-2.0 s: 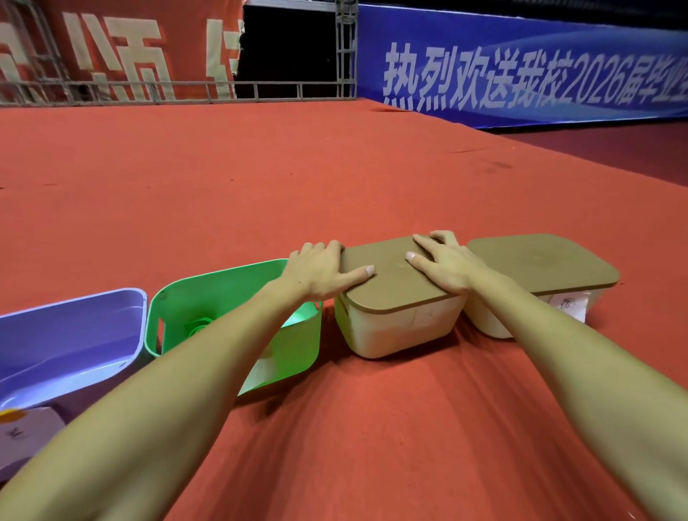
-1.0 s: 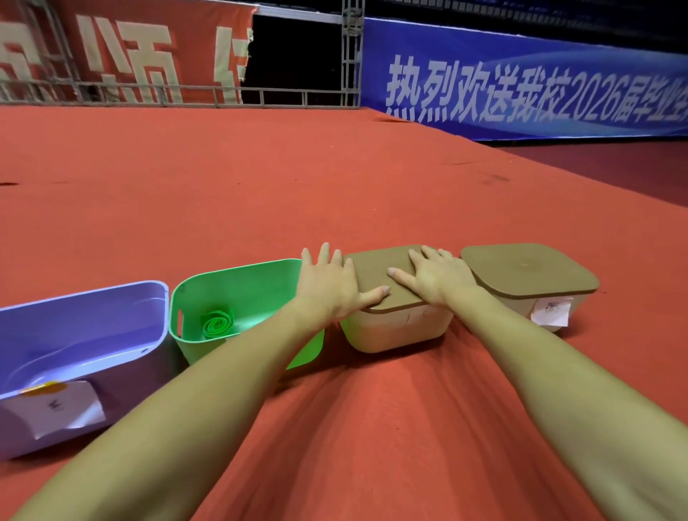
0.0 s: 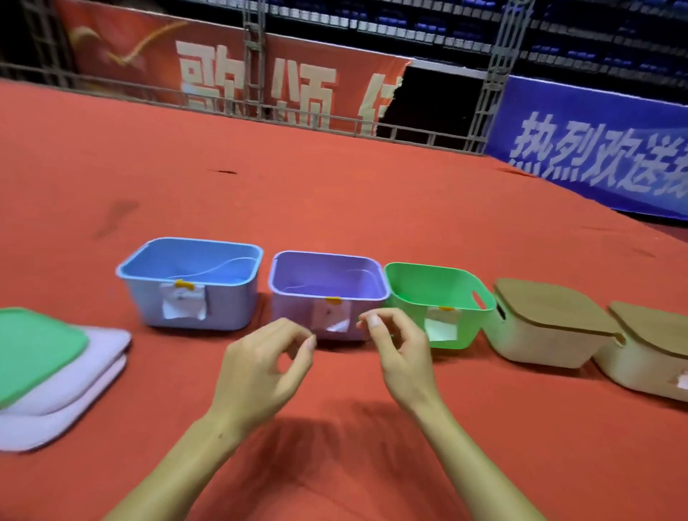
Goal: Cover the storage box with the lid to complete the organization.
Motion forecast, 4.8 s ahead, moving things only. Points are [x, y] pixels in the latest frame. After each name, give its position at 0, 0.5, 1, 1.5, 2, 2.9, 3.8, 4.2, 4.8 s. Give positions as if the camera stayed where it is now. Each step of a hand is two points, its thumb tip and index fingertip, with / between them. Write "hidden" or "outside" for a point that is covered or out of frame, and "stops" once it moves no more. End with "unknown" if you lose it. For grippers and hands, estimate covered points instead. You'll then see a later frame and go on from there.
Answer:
green plastic lid: [24, 352] [24, 352] outside [142, 330] [290, 313] [441, 268] [428, 288] [426, 288] [421, 286]
left hand: [306, 339]/[307, 350] [72, 388]/[72, 389] [35, 389]/[26, 380] [117, 330]/[100, 318] [263, 296]/[256, 266] [409, 257]/[400, 240] [402, 283]/[391, 278] [412, 287]/[402, 269] [413, 281]/[388, 269]
right hand: [373, 319]/[363, 323] [172, 363]/[161, 371] [128, 367]/[123, 366] [127, 332]/[140, 319] [330, 275]/[337, 270] [481, 274]/[489, 262] [464, 290]/[471, 296] [434, 286]/[436, 274] [431, 284]/[448, 273]

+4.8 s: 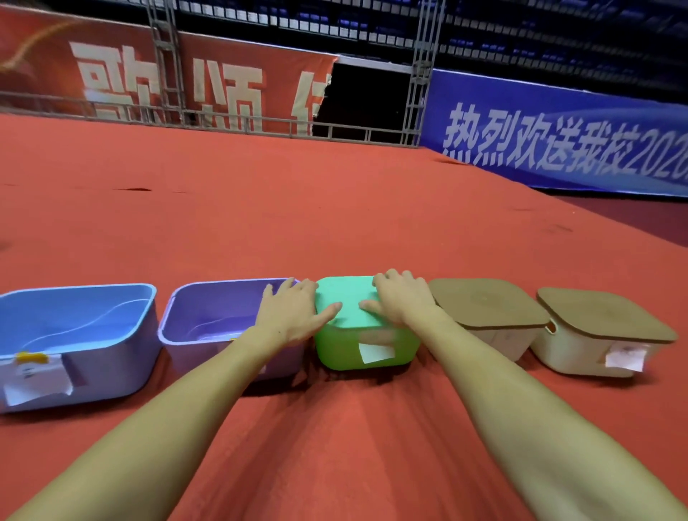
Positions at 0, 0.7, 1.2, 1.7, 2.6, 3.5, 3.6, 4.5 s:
green plastic lid: [356, 300] [381, 296] stops
lilac plastic lid: outside outside outside outside [102, 382] [239, 296] [236, 299] [235, 307]
left hand: [339, 303]/[314, 290] [71, 431]/[88, 418] outside outside [71, 378]/[54, 325] [203, 298]/[187, 273] [202, 302]/[188, 280] [213, 305]/[203, 282]
right hand: [361, 301]/[380, 284] [157, 410]/[146, 409] outside outside [189, 310]/[191, 314] [288, 292]/[287, 276] [285, 296]/[284, 281] [256, 302]/[265, 281]

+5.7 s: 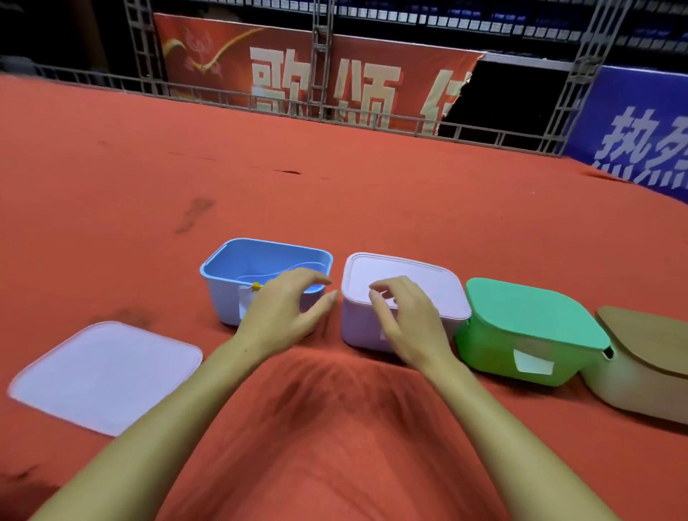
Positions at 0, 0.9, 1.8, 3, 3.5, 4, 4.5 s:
lilac plastic lid: [104, 375] [141, 372] [145, 376] [291, 251] [283, 263] stops
left hand: [333, 294]/[329, 285] [164, 403]/[148, 363] [200, 387]/[207, 347] [215, 248]/[208, 222] [224, 257]/[224, 238] [233, 264]/[226, 265] [267, 268]/[267, 249]
right hand: [375, 295]/[374, 292] [196, 362]/[195, 360] [209, 381]/[212, 368] [329, 242]/[350, 223] [304, 263]/[320, 262] [305, 266]/[320, 258] [280, 270]/[286, 253]

